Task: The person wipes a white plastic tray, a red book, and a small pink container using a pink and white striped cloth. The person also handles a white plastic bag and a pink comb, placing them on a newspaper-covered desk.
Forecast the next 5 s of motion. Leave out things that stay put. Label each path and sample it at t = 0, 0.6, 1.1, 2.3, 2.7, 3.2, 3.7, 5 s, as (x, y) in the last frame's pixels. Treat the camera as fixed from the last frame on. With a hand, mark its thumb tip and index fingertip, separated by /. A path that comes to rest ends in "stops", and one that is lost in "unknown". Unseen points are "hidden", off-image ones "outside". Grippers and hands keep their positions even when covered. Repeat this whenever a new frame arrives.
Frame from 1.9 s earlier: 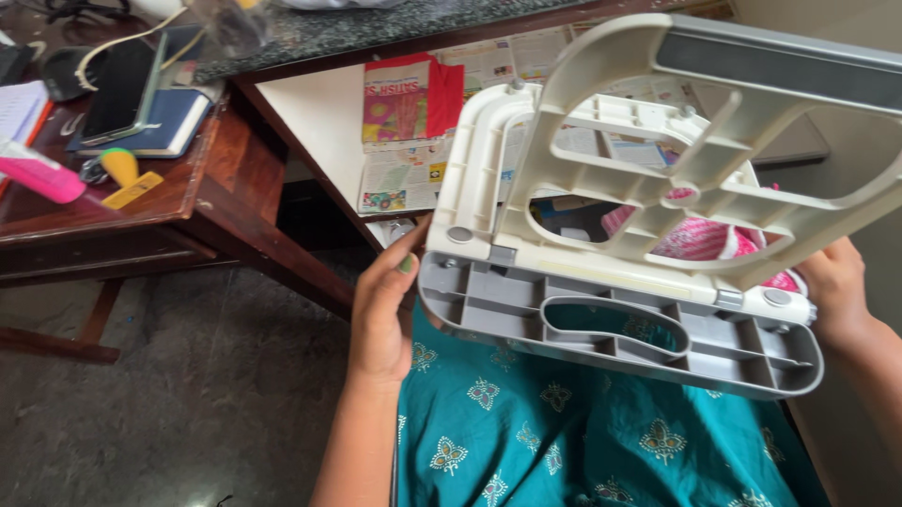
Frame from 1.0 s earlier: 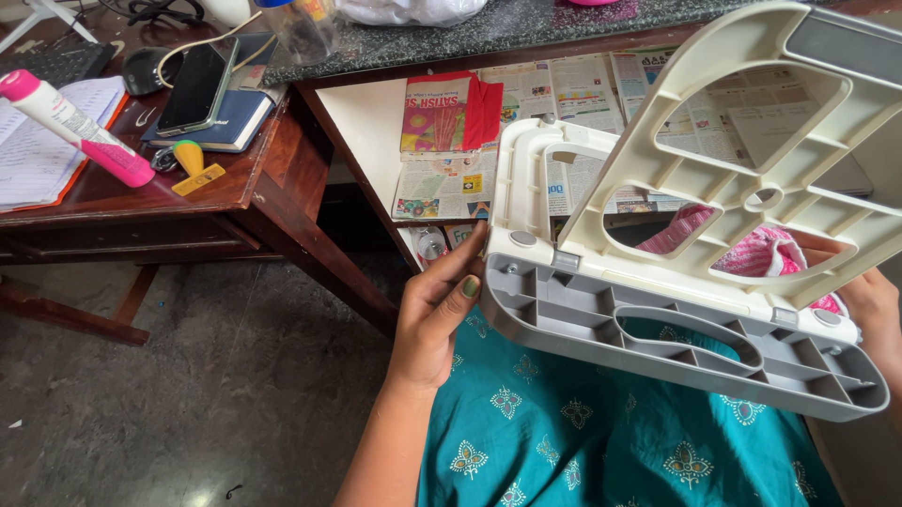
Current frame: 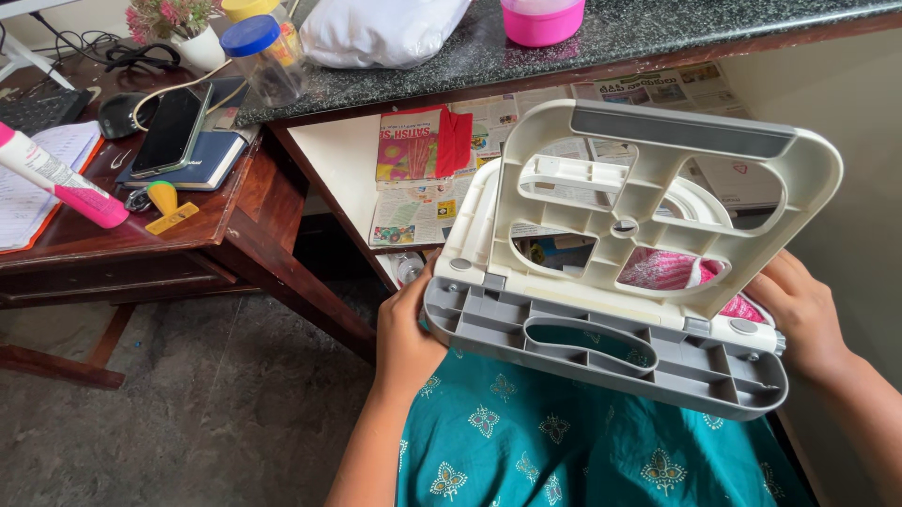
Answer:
white and grey folding plastic stand: (613, 261) (589, 276) (584, 260) (628, 282) (646, 299) (763, 292) (759, 302) (689, 318)
pink and white striped cloth: (684, 277) (708, 285) (720, 287) (895, 302) outside outside outside outside
left hand: (461, 305)/(445, 248) (444, 299)/(437, 249) (445, 283)/(434, 257) (483, 331)/(457, 269) (501, 344)/(482, 304) (670, 314)/(632, 222) (628, 292)/(593, 223) (577, 333)/(533, 255)
right hand: (734, 310)/(731, 273) (718, 309)/(718, 276) (722, 313)/(729, 276) outside outside outside outside outside

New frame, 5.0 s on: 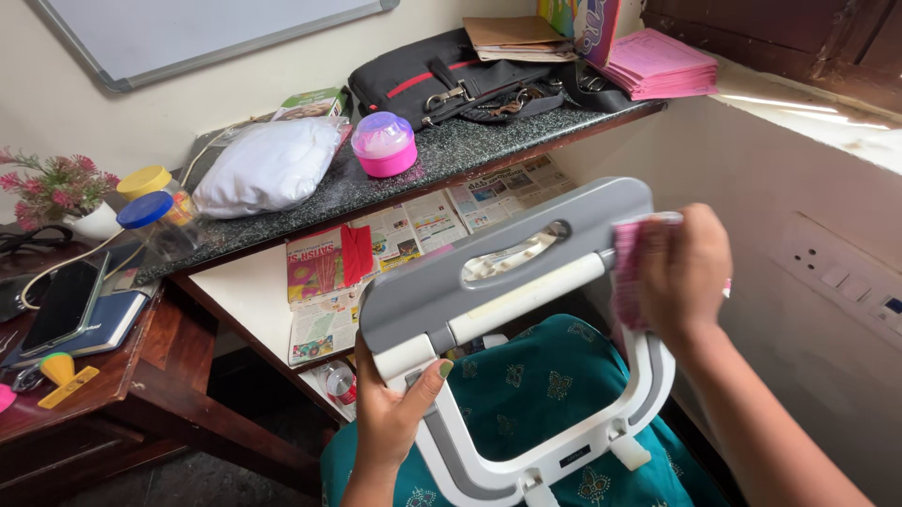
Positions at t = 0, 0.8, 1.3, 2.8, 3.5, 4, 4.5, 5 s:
white and grey folding plastic stand: (514, 331) (512, 352) (477, 338) (439, 395) (403, 394) (400, 403) (420, 396) (387, 367)
pink and white striped cloth: (631, 275) (579, 236) (605, 242) (535, 332) (506, 332) (428, 251) (333, 278) (333, 278)
left hand: (442, 365)/(398, 316) (443, 365)/(399, 320) (389, 362)/(352, 327) (361, 371)/(346, 322) (325, 378)/(316, 323) (341, 387)/(342, 342) (348, 380)/(340, 351) (321, 376)/(325, 367)
right hand: (654, 213)/(669, 239) (531, 284)/(522, 247) (536, 277)/(537, 236) (520, 343)/(505, 297) (492, 314)/(486, 297) (409, 203)/(400, 209) (410, 253)/(408, 253) (451, 417)/(430, 393)

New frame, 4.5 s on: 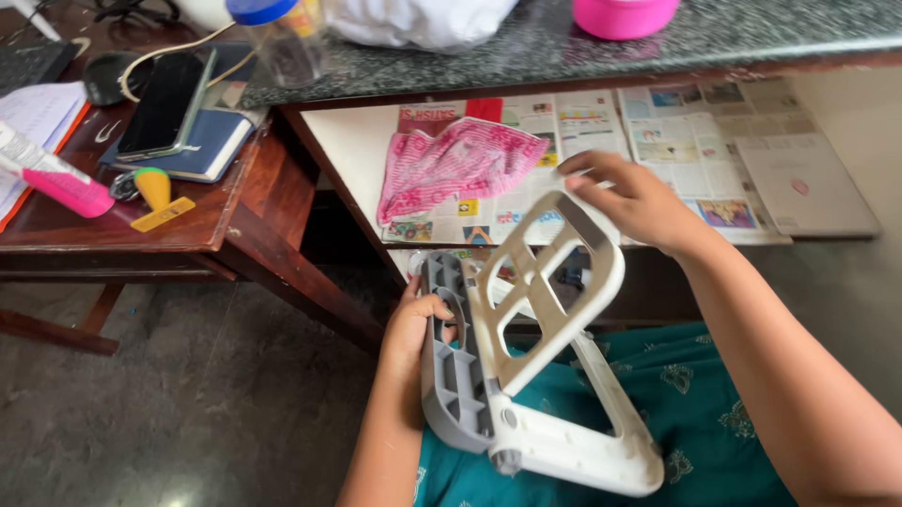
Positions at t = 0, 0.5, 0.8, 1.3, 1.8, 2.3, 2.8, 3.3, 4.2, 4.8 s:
white and grey folding plastic stand: (519, 359) (518, 358) (560, 322) (597, 236) (604, 172) (659, 113) (694, 123) (728, 118) (697, 140) (695, 138)
left hand: (441, 313)/(436, 269) (411, 296)/(415, 282) (404, 284)/(401, 279) (466, 278)/(419, 267) (492, 208)/(488, 209) (542, 130)/(547, 140) (589, 138)/(590, 144) (603, 231)/(594, 224) (593, 248)/(592, 254) (595, 238)/(599, 250)
right hand: (580, 186)/(571, 181) (570, 425)/(548, 382) (579, 320)/(584, 285) (644, 225)/(643, 215) (666, 144)/(654, 152) (735, 149)/(716, 157) (767, 180)/(729, 161) (808, 162)/(788, 133) (796, 160)/(775, 152) (790, 141)/(771, 141)

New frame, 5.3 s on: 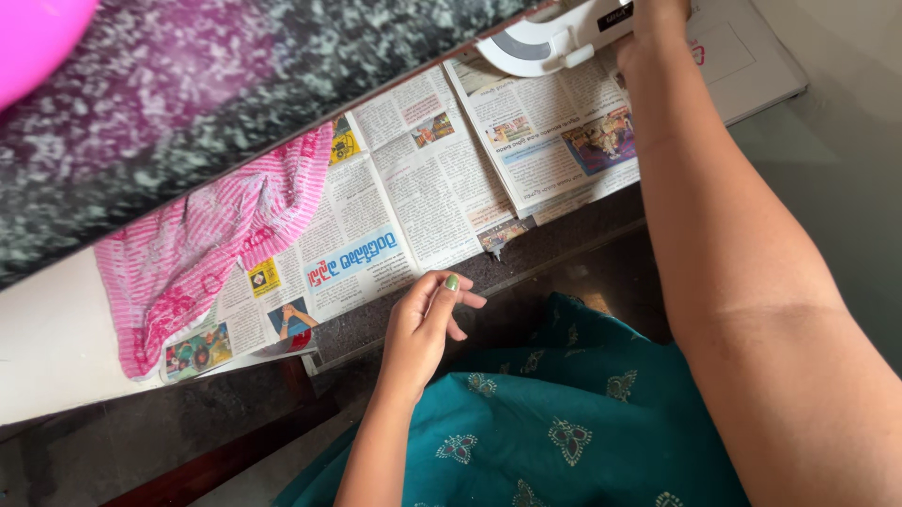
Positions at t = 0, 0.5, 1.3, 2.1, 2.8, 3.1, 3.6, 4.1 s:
white and grey folding plastic stand: (564, 35) (574, 34) (590, 36) outside stops
left hand: (453, 279)/(469, 286) (456, 280)/(471, 282) (459, 278)/(472, 279) (392, 279)/(405, 267) outside/(317, 462) outside unknown
right hand: outside outside (635, 9)/(686, 24) (495, 136)/(551, 106) (334, 468)/(314, 357) (417, 400)/(434, 306) (447, 334)/(464, 287) (398, 382)/(405, 331)

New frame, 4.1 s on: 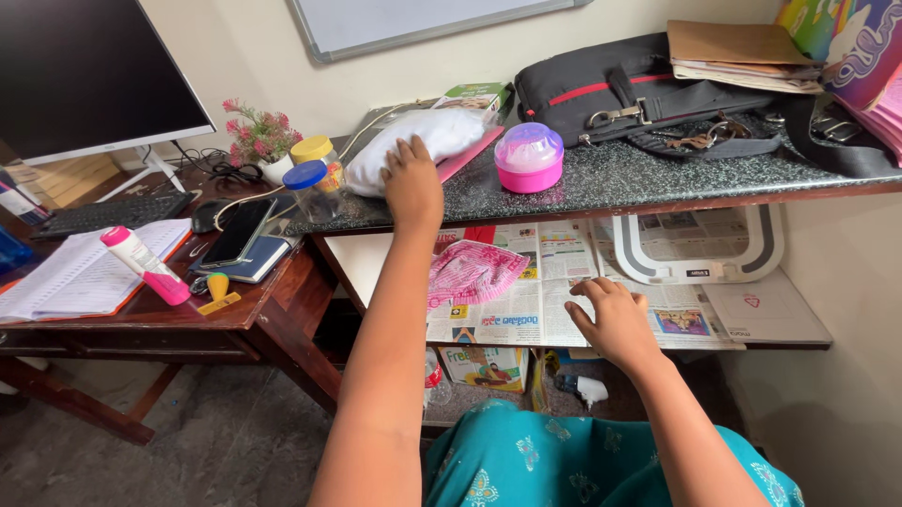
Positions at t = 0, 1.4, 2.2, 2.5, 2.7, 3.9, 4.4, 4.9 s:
plastic bag of white fabric: (420, 148) (587, 331) (581, 310) (560, 312) (556, 313) (522, 315) (508, 310) (550, 301)
left hand: (419, 164)/(410, 140) (513, 313)/(509, 303) (497, 295)/(490, 288) (487, 292)/(483, 289) (483, 289)/(484, 287) (499, 315)/(530, 296) (484, 312)/(516, 300) (476, 298)/(487, 296)
right hand: (568, 307)/(574, 296) (631, 271)/(575, 286) (642, 264)/(596, 278) (604, 299)/(596, 283) (590, 318)/(593, 290) (512, 345)/(511, 295) (528, 355)/(538, 296) (593, 304)/(587, 291)

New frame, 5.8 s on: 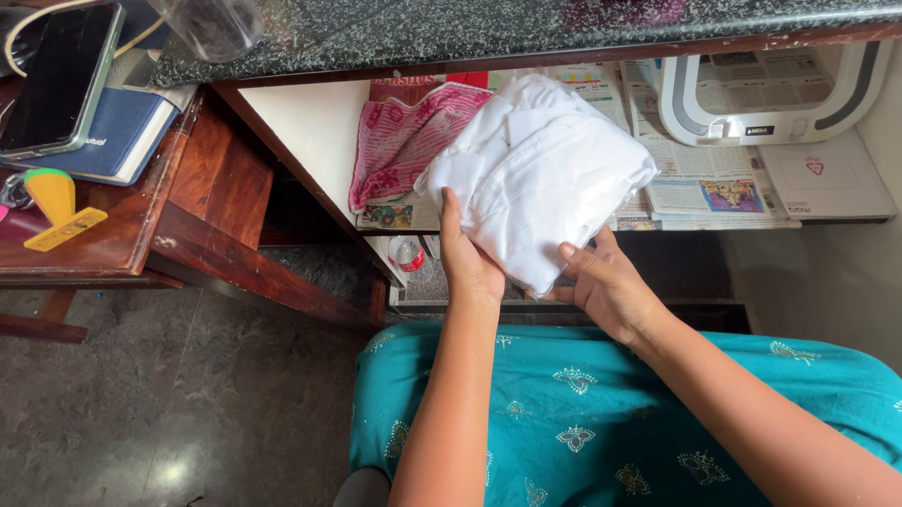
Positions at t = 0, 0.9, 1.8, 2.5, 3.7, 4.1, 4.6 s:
pink and white striped cloth: (409, 141) (409, 141) (409, 141) (439, 121) (583, 262) (659, 266) (728, 237)
plastic bag of white fabric: (538, 180) (511, 180) (407, 101) (415, 95) stops
left hand: (445, 191)/(465, 177) (422, 212)/(446, 191) (400, 205)/(391, 196) (324, 232)/(328, 216) (535, 264)/(533, 226) (643, 222)/(619, 201) outside
right hand: (565, 244)/(571, 208) (540, 248)/(549, 204) (472, 77)/(466, 66) (406, 159)/(414, 118) (605, 186)/(588, 206) (655, 206)/(635, 204) (754, 190)/(733, 187)

